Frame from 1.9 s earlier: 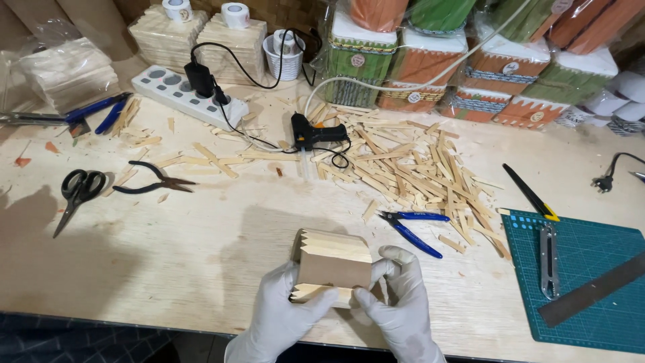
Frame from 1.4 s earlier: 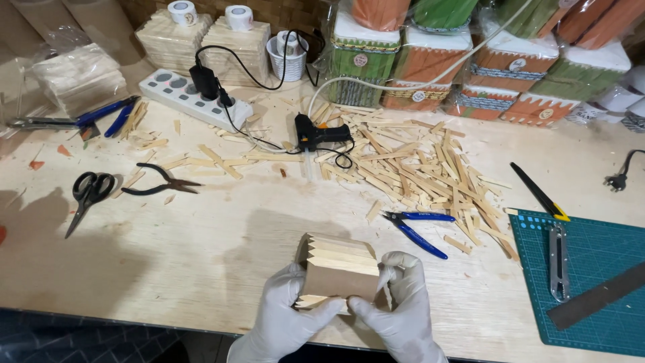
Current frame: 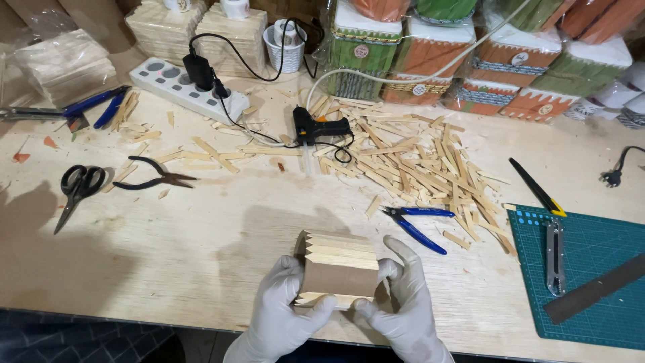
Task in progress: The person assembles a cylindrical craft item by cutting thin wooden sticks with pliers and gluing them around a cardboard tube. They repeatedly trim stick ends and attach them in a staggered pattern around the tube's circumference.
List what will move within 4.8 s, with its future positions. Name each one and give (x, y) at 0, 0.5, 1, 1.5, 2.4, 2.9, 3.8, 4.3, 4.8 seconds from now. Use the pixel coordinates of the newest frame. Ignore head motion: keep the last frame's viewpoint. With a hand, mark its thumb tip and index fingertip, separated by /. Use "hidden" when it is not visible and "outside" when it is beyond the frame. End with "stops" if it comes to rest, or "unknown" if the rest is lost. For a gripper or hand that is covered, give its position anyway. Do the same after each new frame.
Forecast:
cardboard tube clad with wooden sticks: (338, 269) (320, 257) (263, 175) (268, 166) stops
left hand: (332, 295)/(328, 279) (327, 283)/(329, 269) (278, 188)/(262, 186) (290, 191)/(274, 175) (394, 239)/(406, 200) (373, 192)/(376, 161) (354, 175)/(360, 158) stops
right hand: (354, 306)/(387, 240) (367, 312)/(401, 233) (383, 287)/(393, 260) (381, 287)/(382, 273) (427, 256)/(423, 247) (474, 166)/(470, 169) (464, 159)/(469, 163) (447, 172)/(450, 178) (461, 161)/(466, 147)

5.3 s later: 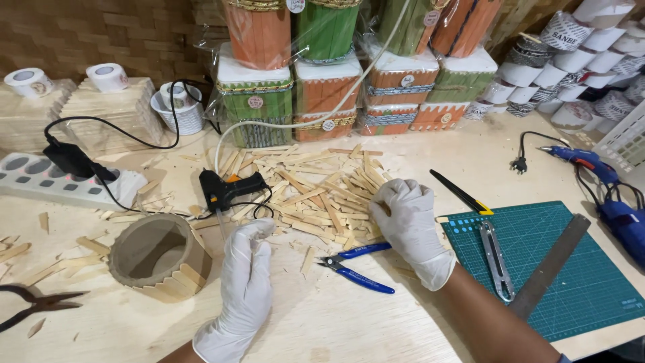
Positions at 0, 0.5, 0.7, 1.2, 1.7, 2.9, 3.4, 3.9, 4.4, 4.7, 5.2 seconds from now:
thin flat wooden stick: hidden (339, 194) (327, 208) (347, 251) (333, 234) (304, 235) (302, 240) stops
thin flat wooden stick: hidden hidden hidden hidden hidden hidden hidden hidden hidden (310, 194) (317, 253)
left hand: (261, 244)/(268, 225) (277, 248)/(276, 223) (289, 249)/(290, 226) (317, 279)/(323, 283) (312, 267)/(315, 266) (291, 250)/(280, 275) (289, 247)/(269, 278) (290, 245)/(268, 272) (290, 246)/(264, 272) (284, 241)/(282, 269) (268, 249)/(287, 242)
right hand: (370, 206)/(376, 206) (361, 217)/(359, 216) (353, 230)/(350, 230) (357, 231)/(353, 235) (332, 246)/(338, 245) (398, 188)/(400, 191) (381, 217)/(395, 212) (371, 197)/(375, 196) (321, 163)/(330, 166) (331, 197)/(336, 201) (328, 252)/(340, 253)

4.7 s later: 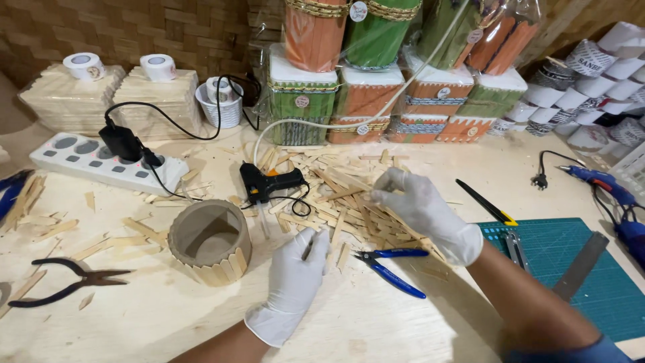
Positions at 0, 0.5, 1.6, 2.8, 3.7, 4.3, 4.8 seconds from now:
cardboard tube clad with wooden sticks: (210, 242) (210, 242) (210, 242) (219, 238) (329, 244) (333, 252) (333, 252)
thin flat wooden stick: (351, 191) (361, 245) (347, 230) (366, 223) (349, 259) (344, 268) (342, 271)
left hand: (326, 232)/(323, 259) (316, 238)/(333, 233) (312, 228)/(318, 240) (260, 234)/(236, 238) (325, 269)/(331, 243) (335, 284)/(337, 258) (330, 281)/(336, 257)
right hand: (370, 195)/(375, 198) (370, 246)/(383, 247) (370, 254)/(376, 225) (396, 230)/(399, 223) (387, 253)/(388, 251) (384, 263)/(386, 258) (381, 263)/(385, 260)

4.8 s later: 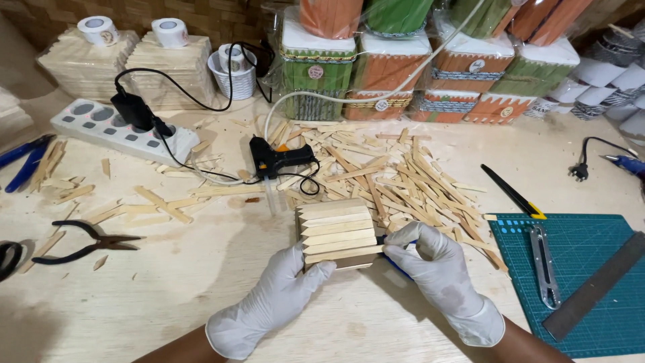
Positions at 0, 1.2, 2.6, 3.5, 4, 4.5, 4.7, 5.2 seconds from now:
cardboard tube clad with wooden sticks: (338, 234) (336, 234) (278, 199) (286, 205) (288, 207) (293, 212) (296, 220) (302, 224)
small blue-handled cutting pliers: (395, 256) (395, 256) (395, 256) (390, 244) (387, 246) (375, 249) (368, 255) (367, 255)
thin flat wooden stick: (346, 253) (342, 254) (296, 204) (302, 216) (305, 220) (309, 225) (316, 236) (320, 240)
left hand: (332, 263)/(340, 239) (332, 260)/(341, 237) (275, 223)/(271, 200) (288, 230)/(284, 208) (290, 233)/(285, 207) (292, 241)/(288, 212) (298, 251)/(294, 222) (303, 256)/(301, 228)
right hand: (387, 249)/(391, 246) (384, 250)/(389, 249) (398, 276)/(419, 229) (400, 275)/(431, 234) (388, 258)/(382, 228) (389, 265)/(384, 269) (386, 267)/(376, 275) (384, 269)/(379, 285)

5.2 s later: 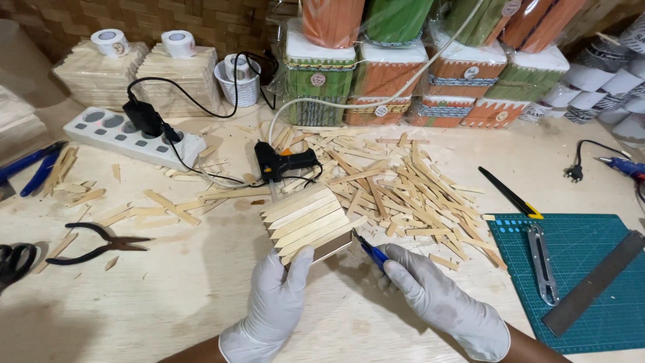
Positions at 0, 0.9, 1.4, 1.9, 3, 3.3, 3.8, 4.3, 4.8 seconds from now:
cardboard tube clad with wooden sticks: (307, 224) (308, 225) (310, 228) (312, 231) (313, 232) (315, 228) (263, 205) (271, 220) (253, 217)
small blue-handled cutting pliers: (371, 251) (370, 254) (373, 259) (379, 260) (382, 264) (384, 259) (416, 211) (403, 220) (403, 264)
thin flat wooden stick: (324, 238) (325, 240) (328, 245) (332, 249) (333, 251) (335, 245) (379, 186) (360, 199) (354, 275)
left hand: (309, 253)/(306, 227) (307, 254)/(306, 234) (312, 262)/(309, 238) (313, 264)/(312, 239) (315, 265)/(315, 241) (317, 259)/(315, 235) (292, 232)/(275, 224) (295, 219)/(279, 182) (352, 263)/(379, 293)
right hand: (387, 265)/(383, 282) (387, 267)/(374, 280) (387, 268)/(375, 283) (381, 271)/(377, 273) (379, 269)/(388, 276) (378, 262)/(385, 269) (414, 222)/(403, 236) (402, 233)/(401, 229) (402, 278)/(392, 255)

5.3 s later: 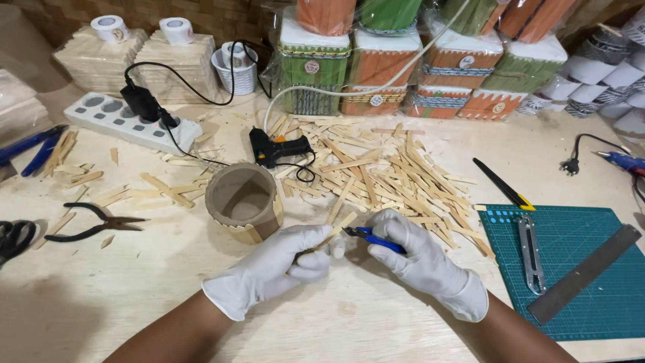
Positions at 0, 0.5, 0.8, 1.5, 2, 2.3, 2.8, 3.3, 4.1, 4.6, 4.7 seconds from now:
small blue-handled cutting pliers: (373, 238) (371, 237) (369, 238) (364, 240) (363, 240) (365, 241) (369, 249) (372, 254) (396, 221) (400, 224) (395, 253)
thin flat wooden stick: (324, 240) (316, 230) (325, 221) (324, 224) (326, 226) (327, 226) (338, 236) (342, 241) (352, 259) (351, 257) (340, 259)
left hand: (328, 228)/(335, 254) (321, 220)/(331, 239) (325, 226)/(338, 238) (327, 228)/(327, 247) (327, 229)/(334, 242) (329, 229)/(336, 240) (336, 238)/(341, 257) (338, 244)/(352, 255) (354, 266)/(353, 263) (354, 265)/(350, 270) (349, 259)/(345, 264)
right hand: (374, 249)/(375, 246) (371, 245)/(378, 241) (368, 245)/(364, 253) (368, 250)/(374, 250) (368, 251)/(377, 252) (366, 250)/(365, 240) (361, 255)/(376, 262) (362, 257)/(364, 253) (373, 246)/(374, 236) (370, 247)/(376, 234) (367, 254)/(376, 247)

